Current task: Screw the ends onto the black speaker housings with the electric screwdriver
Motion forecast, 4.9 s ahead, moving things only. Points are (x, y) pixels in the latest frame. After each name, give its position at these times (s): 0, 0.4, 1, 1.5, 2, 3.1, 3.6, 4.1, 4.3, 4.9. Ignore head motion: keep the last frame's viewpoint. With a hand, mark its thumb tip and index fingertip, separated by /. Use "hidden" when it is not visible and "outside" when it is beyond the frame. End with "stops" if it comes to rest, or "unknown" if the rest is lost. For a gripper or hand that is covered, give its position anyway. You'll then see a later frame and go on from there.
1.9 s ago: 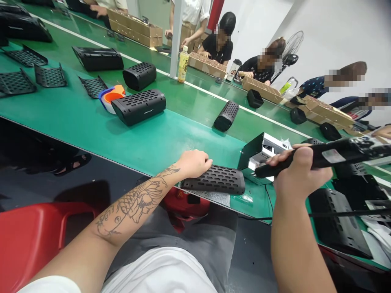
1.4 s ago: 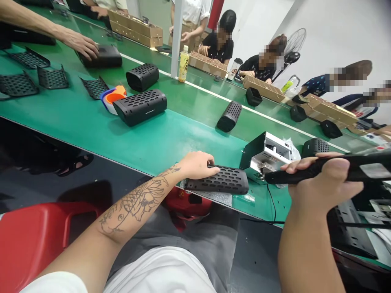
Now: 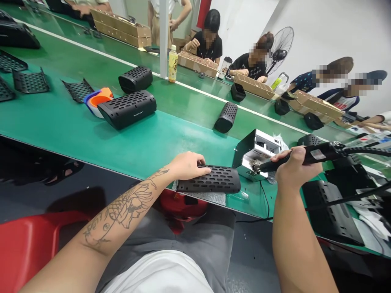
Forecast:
black electric screwdriver: (302, 157) (300, 150) (239, 168) (215, 164) (251, 169) (326, 195) (292, 186) (290, 186) stops
black perforated speaker housing: (210, 179) (209, 180) (202, 182) hidden hidden (210, 181) stops
right hand: (295, 149)/(291, 154) (293, 141)/(292, 146) (221, 171)/(215, 161) (189, 175)/(195, 169) (230, 170)/(225, 168) (308, 190)/(295, 181) (269, 186)/(267, 183) (266, 188)/(263, 184) (265, 189)/(263, 186) (266, 184)/(266, 183)

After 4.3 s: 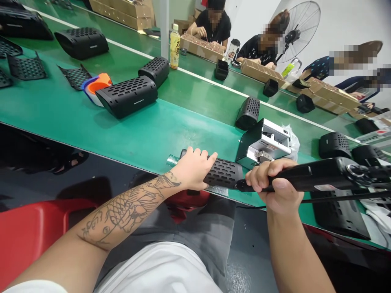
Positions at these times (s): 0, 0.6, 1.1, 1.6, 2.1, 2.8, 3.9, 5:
black electric screwdriver: (302, 177) (302, 174) (320, 147) (314, 165) (267, 158) (327, 140) (234, 150) (240, 156)
black perforated speaker housing: (213, 172) (213, 171) (212, 169) (208, 169) (205, 169) (211, 168) (202, 172) (202, 173)
left hand: (206, 183)/(214, 154) (207, 183)/(213, 153) (213, 158)/(207, 151) (212, 155)/(201, 162) (213, 155)/(203, 161) (212, 155)/(202, 162) (208, 164)/(204, 166) (206, 161)/(207, 159)
right hand: (273, 178)/(270, 176) (275, 173)/(274, 173) (297, 134)/(298, 144) (293, 163)/(279, 156) (235, 160)/(240, 160) (302, 129)/(305, 136) (205, 153)/(212, 152) (219, 158)/(224, 152)

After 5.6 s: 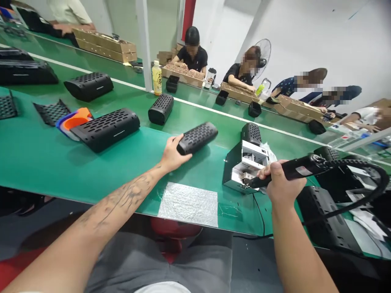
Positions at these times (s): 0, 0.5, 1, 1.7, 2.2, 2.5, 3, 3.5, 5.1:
black electric screwdriver: (290, 171) hidden hidden (338, 247) (284, 221) (274, 220) (317, 211) (297, 177) (231, 215)
black perforated speaker housing: (197, 138) (208, 126) stops
black perforated speaker housing: (161, 108) (167, 102) (166, 116) (186, 210) (187, 206) (187, 207) (188, 207) (187, 209) (178, 210)
left hand: (188, 156)/(183, 135) (176, 118)/(163, 103) (165, 117)/(160, 108) (163, 214)/(174, 209) (167, 217)/(174, 206) (169, 215)/(173, 198) (171, 213)/(174, 187) (175, 216)/(172, 181) (177, 218)/(175, 181)

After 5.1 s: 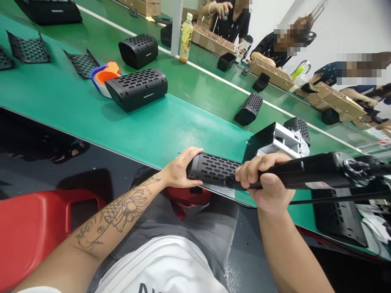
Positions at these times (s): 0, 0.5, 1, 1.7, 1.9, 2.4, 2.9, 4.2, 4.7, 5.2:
black electric screwdriver: (296, 172) (360, 169) (350, 160) (269, 166) (261, 164) (258, 165) (328, 155) outside outside (365, 233)
black perforated speaker housing: (216, 171) (221, 172) (222, 172) (214, 171) (214, 171) (213, 171) (224, 176) (223, 171) stops
left hand: (201, 183)/(204, 150) (202, 184)/(204, 151) (201, 184)/(205, 152) (204, 187)/(208, 153) (206, 187)/(207, 152) (208, 188)/(205, 154) (222, 208)/(245, 207) (242, 194)/(250, 186) (246, 207)/(242, 211) (243, 223)/(243, 216)
right hand: (263, 175)/(263, 173) (327, 153)/(314, 161) (327, 145)/(328, 157) (235, 162)/(239, 160) (220, 164)/(229, 163) (217, 169)/(225, 167) (317, 138)/(315, 149) (365, 190)/(355, 198) outside unknown

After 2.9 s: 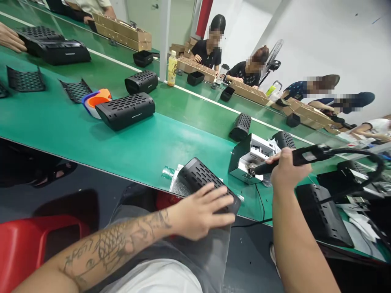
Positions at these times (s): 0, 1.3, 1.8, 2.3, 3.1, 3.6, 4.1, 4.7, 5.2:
black electric screwdriver: (292, 159) (340, 206) (330, 255) (307, 222) (283, 186) (283, 189) (322, 200) (364, 220) (323, 209)
left hand: (209, 220)/(229, 216) (222, 202)/(230, 193) (224, 214)/(223, 219) (221, 230)/(225, 224) (188, 188)/(195, 162) (188, 189)/(194, 165) (189, 190)/(196, 176) (222, 224)/(229, 220) (202, 220)/(208, 222)
right hand: (281, 145)/(282, 154) (317, 187)/(313, 195) outside/(371, 262) unknown

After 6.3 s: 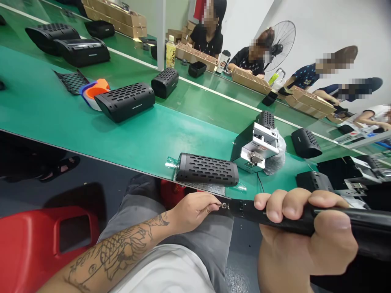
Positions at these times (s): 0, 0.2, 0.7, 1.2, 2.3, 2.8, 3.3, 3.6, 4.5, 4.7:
black electric screwdriver: (324, 222) (315, 228) (282, 168) (258, 160) (278, 188) (261, 189) (251, 186) (241, 185) (225, 156) (215, 148)
left hand: (218, 207)/(223, 208) (215, 209)/(219, 211) (188, 161)/(193, 161) (192, 160)/(197, 160) (204, 185)/(205, 186) (200, 186)/(202, 187) (197, 185)/(198, 185) (195, 184)/(197, 185) (194, 188)/(191, 150) (192, 185)/(190, 148)
right hand: (332, 212)/(318, 205) (319, 230)/(306, 218) (256, 157)/(258, 159) (225, 161)/(235, 164) (297, 195)/(276, 183) (292, 201)/(273, 190) (275, 196)/(269, 189) (257, 196)/(255, 187) (204, 152)/(211, 153) (186, 150)/(198, 152)

